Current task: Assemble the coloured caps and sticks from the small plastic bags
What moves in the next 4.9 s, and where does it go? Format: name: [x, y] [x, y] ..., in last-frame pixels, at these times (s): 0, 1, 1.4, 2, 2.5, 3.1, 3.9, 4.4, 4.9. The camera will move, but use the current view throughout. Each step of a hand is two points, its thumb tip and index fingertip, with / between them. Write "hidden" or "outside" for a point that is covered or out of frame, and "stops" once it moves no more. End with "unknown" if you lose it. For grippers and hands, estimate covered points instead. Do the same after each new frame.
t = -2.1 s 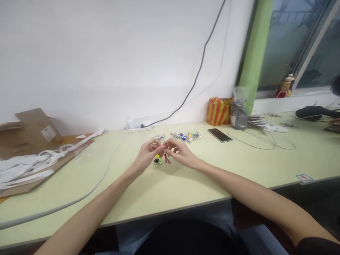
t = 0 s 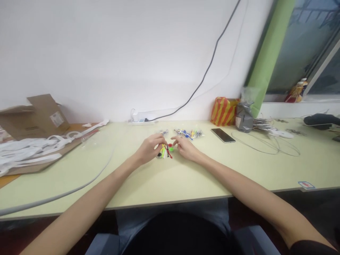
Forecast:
small clear plastic bag: [164, 132] [164, 132] [160, 133] [198, 132] [215, 120] [214, 125] [197, 129] [194, 127] [199, 122]
yellow stick with cap: hidden hidden hidden [197, 136] [206, 142] [219, 150] stops
black stick: hidden hidden hidden [202, 131] [214, 122] [214, 126] [201, 131] [195, 127] [206, 146]
black cap: hidden hidden hidden hidden hidden [212, 125] [199, 132] [193, 127] [200, 146]
left hand: [162, 143]/[167, 147] [148, 138]/[152, 131] [150, 140]/[154, 131] [154, 142]/[158, 132] [160, 143]/[163, 133] [162, 144]/[167, 135] [189, 128]/[189, 131] [186, 125]/[186, 127] [192, 126]/[191, 128]
right hand: [180, 147]/[170, 140] [163, 140]/[157, 131] [167, 134]/[163, 133] [205, 125]/[205, 126] [215, 113]/[215, 116] [214, 114]/[213, 117] [201, 124]/[198, 119] [202, 122]/[201, 124] [208, 115]/[207, 117]

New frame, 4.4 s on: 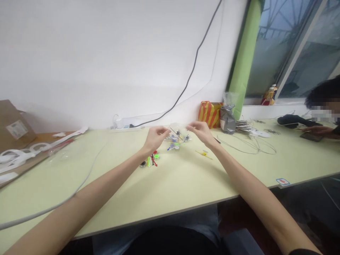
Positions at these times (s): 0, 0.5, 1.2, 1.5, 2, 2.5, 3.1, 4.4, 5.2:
small clear plastic bag: [178, 133] [182, 128] [151, 130] [143, 139] [142, 138] [140, 136] stops
black stick: [177, 134] [186, 153] stops
black cap: [178, 132] [186, 152] stops
white stick: hidden hidden hidden hidden hidden [163, 151] [163, 161] [154, 158] [153, 161]
white cap: hidden hidden hidden hidden hidden [159, 151] [158, 160] [147, 155] [142, 145]
left hand: [171, 131]/[171, 134] [176, 132]/[176, 134] [144, 129]/[145, 130] [135, 143]/[139, 141] [145, 145]/[153, 142] [159, 156]/[160, 147] [156, 163]/[161, 162] [147, 156]/[146, 161] [145, 143]/[139, 154]
right hand: [186, 127]/[186, 130] [192, 120]/[191, 122] [183, 128]/[179, 124] [186, 129]/[181, 126] [177, 148]/[175, 148] [166, 153]/[166, 154] [159, 160]/[164, 160] [158, 155]/[155, 155] [171, 146]/[165, 143]

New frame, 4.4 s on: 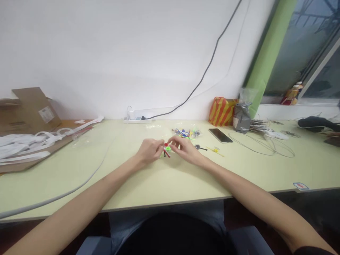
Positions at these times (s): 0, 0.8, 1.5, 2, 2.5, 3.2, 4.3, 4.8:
white cap: [162, 145] [158, 135] [170, 144] [176, 150] [187, 148] [176, 143] [172, 143] [172, 143]
blue stick: hidden hidden hidden hidden hidden hidden [185, 130] [168, 134]
blue cap: hidden hidden hidden hidden hidden hidden [185, 132] [168, 135]
left hand: [160, 147]/[159, 151] [159, 134]/[153, 144] [166, 139]/[166, 146] [153, 130]/[155, 128] [156, 135]/[159, 130] [157, 138]/[162, 132] [158, 137]/[162, 131] [170, 139]/[166, 138]
right hand: [171, 147]/[168, 146] [183, 140]/[177, 136] [166, 147]/[166, 146] [178, 150]/[177, 149] [188, 149]/[188, 148] [178, 144]/[176, 143] [187, 134]/[185, 132] [169, 141]/[167, 138]

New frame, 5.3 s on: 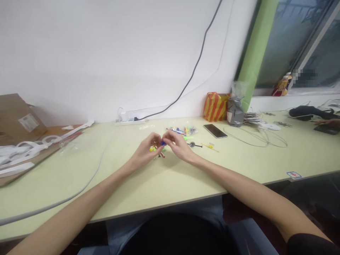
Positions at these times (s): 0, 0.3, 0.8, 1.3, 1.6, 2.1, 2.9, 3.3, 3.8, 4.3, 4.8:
blue stick: [163, 142] [164, 144] [161, 152] [155, 149] [155, 156] stops
blue cap: [163, 143] [163, 142] [162, 148] [151, 136] [150, 136] [160, 141] [164, 153] stops
lime green stick: hidden [185, 139] [185, 139] [185, 139] [185, 139] hidden hidden [185, 137] [157, 144] [173, 140] [169, 137]
lime green cap: hidden [184, 139] [184, 139] [184, 139] [184, 139] hidden hidden [185, 138] [159, 142] [157, 146] [161, 146]
left hand: [164, 146]/[162, 142] [165, 147]/[163, 145] [166, 151]/[163, 149] [156, 139]/[152, 136] [154, 138]/[151, 134] [162, 143]/[158, 138] [151, 136]/[154, 133] [155, 142]/[159, 137] [165, 148]/[158, 150] [163, 147]/[160, 149] [165, 149]/[156, 149]
right hand: [162, 140]/[163, 141] [160, 145]/[162, 144] [162, 145]/[165, 146] [156, 137]/[162, 144] [155, 136]/[161, 142] [161, 141]/[161, 141] [176, 141]/[172, 142] [185, 139]/[183, 138] [156, 146]/[164, 146] [168, 139]/[173, 140] [159, 144]/[163, 146]

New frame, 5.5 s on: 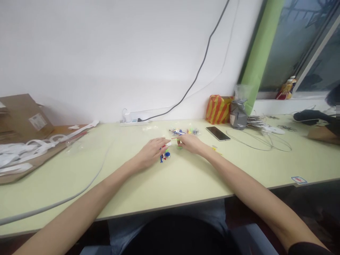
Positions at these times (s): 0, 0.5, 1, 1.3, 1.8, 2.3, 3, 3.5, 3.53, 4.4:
lime green stick: [174, 139] [175, 139] [178, 140] [180, 141] [174, 149] [172, 151] [177, 148] stops
left hand: [168, 147]/[173, 142] [169, 147]/[175, 144] [167, 147]/[172, 146] [156, 139]/[159, 139] [153, 139]/[153, 143] stops
right hand: [180, 145]/[180, 146] [180, 146]/[179, 145] [177, 141]/[177, 144] [175, 127]/[173, 137] [172, 141]/[171, 143] [172, 147]/[163, 150] [184, 143]/[182, 143] [182, 142]/[178, 143] [182, 141]/[178, 143] [177, 147]/[176, 147]

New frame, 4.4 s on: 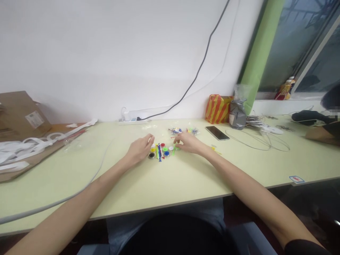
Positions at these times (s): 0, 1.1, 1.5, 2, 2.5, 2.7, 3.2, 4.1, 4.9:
black stick: hidden [190, 144] [178, 139] [165, 141] [167, 145] [179, 145] [176, 150] [179, 151] [179, 151]
black cap: hidden [193, 145] [179, 142] [166, 145] [165, 146] [161, 147] [163, 147] [164, 145] [169, 142]
left hand: [154, 138]/[155, 142] [155, 138]/[156, 141] [170, 149]/[168, 145] [166, 147]/[163, 149] [164, 150]/[165, 151] [161, 146]/[162, 150] [163, 147]/[162, 150] [168, 150]/[163, 146] [159, 140]/[160, 131]
right hand: [177, 146]/[176, 146] [192, 147]/[192, 145] [173, 134]/[177, 137] [163, 142]/[167, 141] [166, 142]/[169, 143] [173, 134]/[176, 139] [176, 140]/[178, 146] [164, 141]/[164, 144] [171, 141]/[170, 143]

